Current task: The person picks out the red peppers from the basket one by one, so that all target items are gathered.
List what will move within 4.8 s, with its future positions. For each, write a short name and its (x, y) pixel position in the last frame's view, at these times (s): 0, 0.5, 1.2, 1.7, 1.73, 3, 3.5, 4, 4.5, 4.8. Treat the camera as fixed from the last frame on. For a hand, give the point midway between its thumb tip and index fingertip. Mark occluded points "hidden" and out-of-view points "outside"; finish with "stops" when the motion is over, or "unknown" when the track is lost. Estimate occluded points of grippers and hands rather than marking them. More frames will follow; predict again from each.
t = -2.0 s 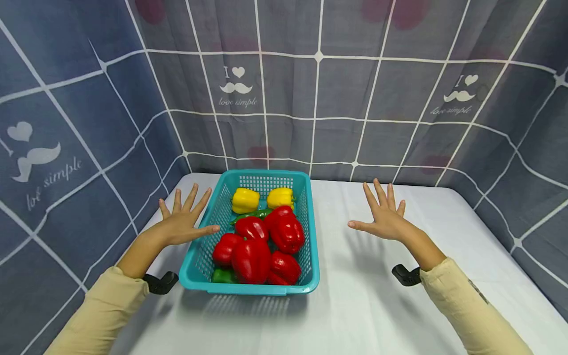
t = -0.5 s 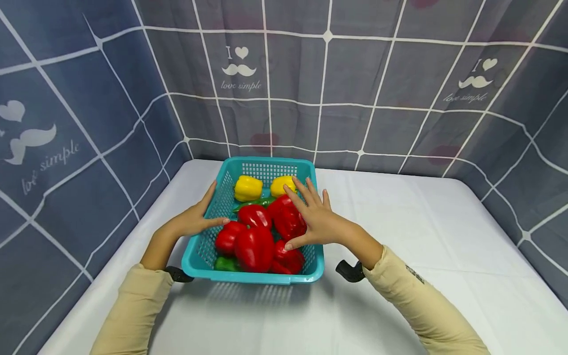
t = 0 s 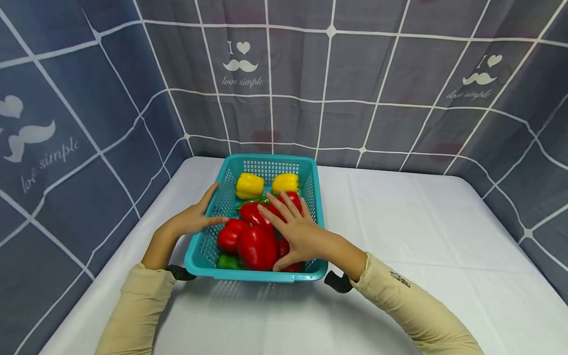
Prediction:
red bell pepper: (257, 247) (256, 250) (261, 244) (279, 218) (281, 217) (334, 177) (338, 185) (332, 196) stops
right hand: (262, 237) (253, 250) (259, 245) (279, 218) (280, 217) (339, 179) (341, 186) (335, 196) stops

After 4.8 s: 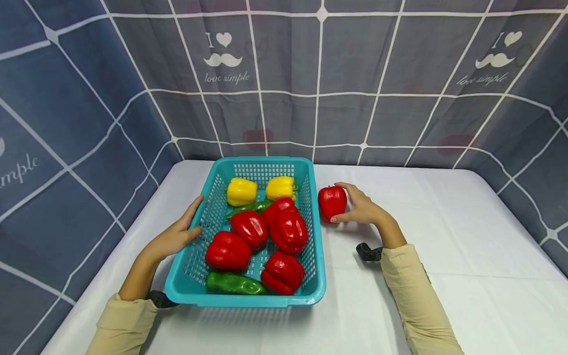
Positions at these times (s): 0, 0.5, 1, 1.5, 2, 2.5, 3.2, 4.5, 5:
red bell pepper: (288, 232) (288, 232) (288, 232) (288, 232) (288, 232) (285, 232) (286, 232) (292, 222) (311, 206)
right hand: (333, 202) (332, 199) (326, 196) (300, 208) (280, 229) (281, 232) (282, 233) (290, 221) (312, 207)

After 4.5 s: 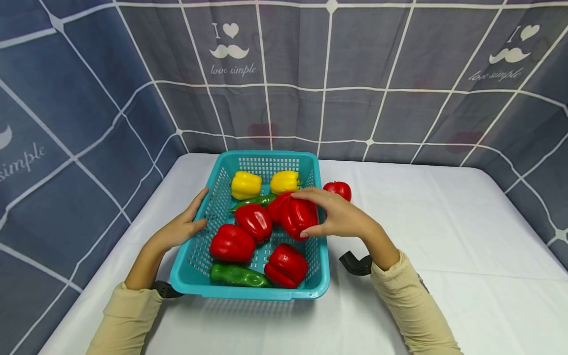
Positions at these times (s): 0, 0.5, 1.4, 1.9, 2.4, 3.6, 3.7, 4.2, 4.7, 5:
red bell pepper: (298, 217) (317, 202) (340, 189) (353, 184) (366, 183) (369, 195) stops
right hand: (295, 216) (317, 203) (343, 191) (356, 185) (368, 183) (370, 195) (370, 195) (371, 196) (371, 189) (352, 189)

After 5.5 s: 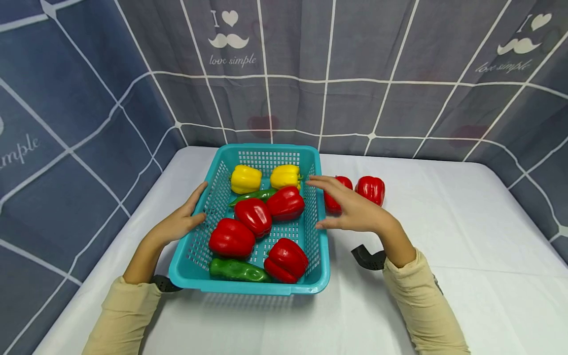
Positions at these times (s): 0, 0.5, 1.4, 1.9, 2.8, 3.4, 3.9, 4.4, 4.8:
red bell pepper: (287, 260) (287, 260) (283, 265) (283, 263) (279, 255) (287, 229) (313, 200) (361, 178) (388, 171)
right hand: (310, 205) (279, 248) (279, 266) (279, 266) (276, 259) (286, 231) (315, 201) (364, 177) (392, 171)

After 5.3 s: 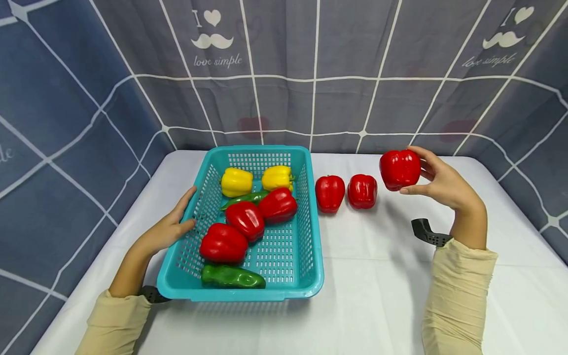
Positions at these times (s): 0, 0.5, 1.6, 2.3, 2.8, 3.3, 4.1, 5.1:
red bell pepper: (399, 169) (406, 178) (399, 193) (404, 197) (399, 201) stops
right hand: (405, 169) (410, 176) (402, 191) (410, 194) (409, 187) (392, 179) (333, 157) (248, 184)

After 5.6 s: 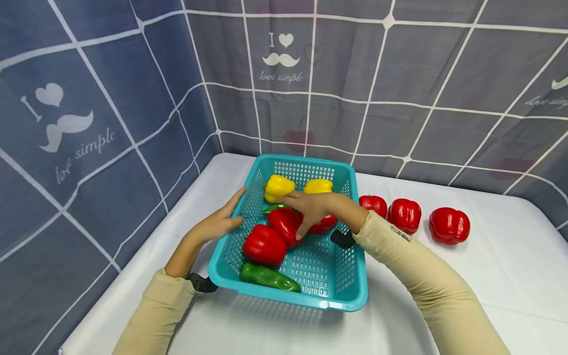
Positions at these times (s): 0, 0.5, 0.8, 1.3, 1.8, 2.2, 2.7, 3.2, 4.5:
red bell pepper: (284, 226) (284, 226) (284, 225) (297, 211) (324, 200) (347, 198) (373, 202) (387, 220) (374, 242)
right hand: (283, 221) (282, 227) (282, 224) (296, 211) (323, 202) (348, 199) (375, 203) (384, 222) (371, 245)

